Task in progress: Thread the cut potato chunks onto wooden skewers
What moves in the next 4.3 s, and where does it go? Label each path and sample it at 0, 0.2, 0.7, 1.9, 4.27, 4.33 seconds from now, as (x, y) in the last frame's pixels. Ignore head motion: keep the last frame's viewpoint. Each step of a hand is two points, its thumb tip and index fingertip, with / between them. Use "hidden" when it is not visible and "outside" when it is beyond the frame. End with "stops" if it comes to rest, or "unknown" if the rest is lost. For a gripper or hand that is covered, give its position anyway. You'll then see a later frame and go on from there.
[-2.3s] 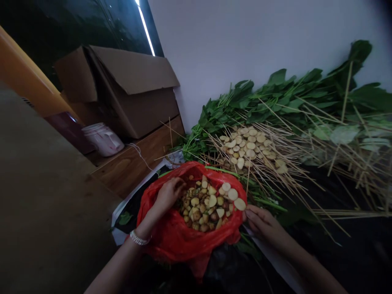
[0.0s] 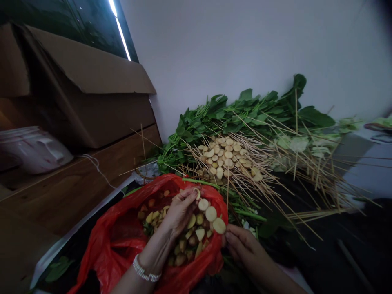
wooden skewer with potato slices: (211, 214) (211, 215) (209, 213) (210, 203) hidden hidden
smartphone: (353, 263) (353, 263) (353, 263) (353, 263) outside outside
potato slice: (197, 194) (197, 194) (197, 196) (189, 181) hidden hidden
left hand: (199, 192)/(200, 189) (198, 190)/(203, 189) (198, 191)/(203, 196) (200, 192)/(201, 186) (244, 222)/(232, 199) (286, 244)/(276, 225)
right hand: (223, 232)/(227, 248) (223, 232)/(227, 251) (220, 231)/(225, 248) (260, 252)/(250, 253) outside outside

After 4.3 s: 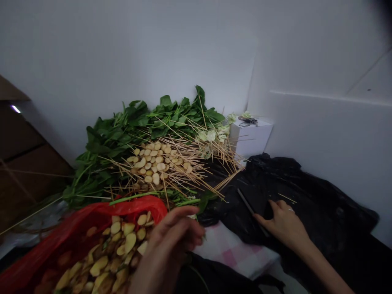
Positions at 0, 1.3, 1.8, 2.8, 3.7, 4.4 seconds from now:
smartphone: (256, 209) (216, 195) (224, 202) (219, 201) (217, 200) (216, 198)
left hand: (185, 221)/(185, 210) (201, 191)/(217, 186) (208, 190)/(220, 184) (206, 191)/(219, 186) (204, 191)/(217, 186) (202, 192)/(214, 185)
right hand: (256, 212)/(268, 202) (217, 210)/(224, 183) (223, 208)/(222, 175) (218, 204)/(223, 184) (224, 204)/(223, 183) (217, 223)/(226, 187)

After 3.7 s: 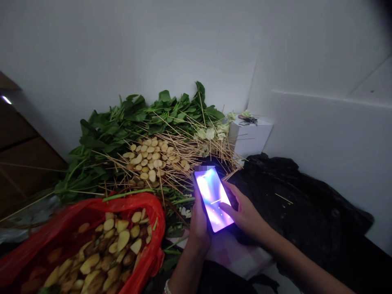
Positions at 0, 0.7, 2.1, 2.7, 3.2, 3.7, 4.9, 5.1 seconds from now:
smartphone: (214, 199) (212, 197) (251, 191) (253, 196) (253, 196) (256, 212) stops
left hand: (200, 190)/(214, 185) (198, 190)/(211, 184) (205, 192)/(217, 187) (214, 194)/(221, 190) (203, 189)/(213, 183) (80, 229)/(101, 210) unknown
right hand: (221, 204)/(220, 182) (213, 222)/(223, 186) (252, 206)/(266, 186) (255, 208)/(268, 192) (252, 201)/(260, 183) (204, 213)/(198, 210) (219, 178)/(221, 178) (219, 188)/(215, 182)

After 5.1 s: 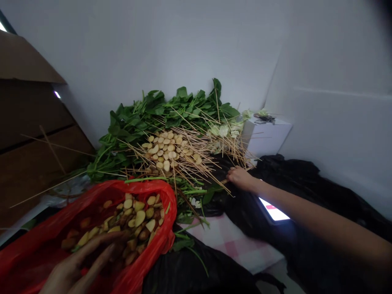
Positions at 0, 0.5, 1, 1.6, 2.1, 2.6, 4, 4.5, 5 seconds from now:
wooden skewer: hidden (231, 177) (203, 154) (188, 207) (187, 225) (170, 217) (171, 201) (164, 212) (162, 217)
red plastic bag of potato chunks: (101, 237) (101, 237) (101, 237) (101, 237) (82, 269) (85, 241) (96, 262) stops
potato slice: hidden hidden hidden hidden hidden hidden (137, 194) (135, 201) (138, 202)
right hand: (228, 183)/(225, 177) (231, 174)/(229, 168) (207, 159)/(203, 161) (171, 217)/(160, 213) (159, 259)/(150, 251) (166, 216)/(163, 212) (176, 209)/(166, 203) (169, 217)/(162, 212) (167, 223)/(157, 220)

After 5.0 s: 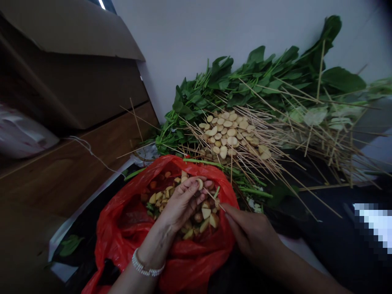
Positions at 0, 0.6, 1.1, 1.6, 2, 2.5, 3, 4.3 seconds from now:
potato slice: (199, 184) (204, 187) (203, 187) (205, 188) (212, 194) (203, 187) (216, 201) (221, 200)
left hand: (201, 184)/(204, 180) (207, 186)/(210, 183) (204, 184)/(213, 193) (207, 186)/(215, 196) (212, 191)/(220, 197) (204, 185)/(213, 193) (217, 197)/(228, 199) (188, 199)/(187, 195)
right hand: (230, 219)/(216, 209) (229, 216)/(216, 215) (226, 216)/(218, 225) (223, 212)/(212, 218) (223, 209)/(215, 220) (223, 213)/(225, 228) (222, 207)/(218, 219) (229, 208)/(220, 213)

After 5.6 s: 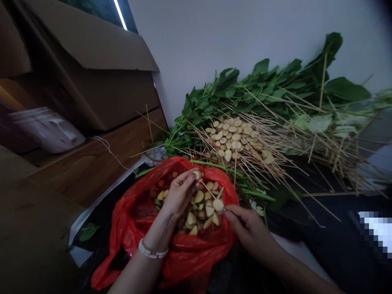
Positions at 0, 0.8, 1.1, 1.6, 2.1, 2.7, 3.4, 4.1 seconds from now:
wooden skewer: (222, 208) (223, 208) (224, 204) (216, 208) (216, 206) (217, 209) (216, 202) (222, 203)
potato slice: (218, 205) (219, 204) (220, 200) (213, 205) (213, 202) (215, 204) (212, 198) (219, 198)
potato slice: (197, 175) (201, 176) (202, 171) (195, 176) (199, 178) (199, 179) (206, 185) (211, 185)
left hand: (196, 176)/(197, 171) (201, 178)/(203, 175) (195, 173)/(195, 167) (196, 173)/(201, 176) (201, 174)/(203, 178) (196, 173)/(202, 175) (206, 181)/(213, 187) (196, 200)/(200, 199)
right hand: (224, 212)/(220, 223) (224, 211)/(221, 223) (228, 208)/(221, 216) (221, 213)/(223, 225) (220, 212)/(215, 218) (220, 211)/(215, 220) (218, 205)/(215, 216) (225, 206)/(220, 215)

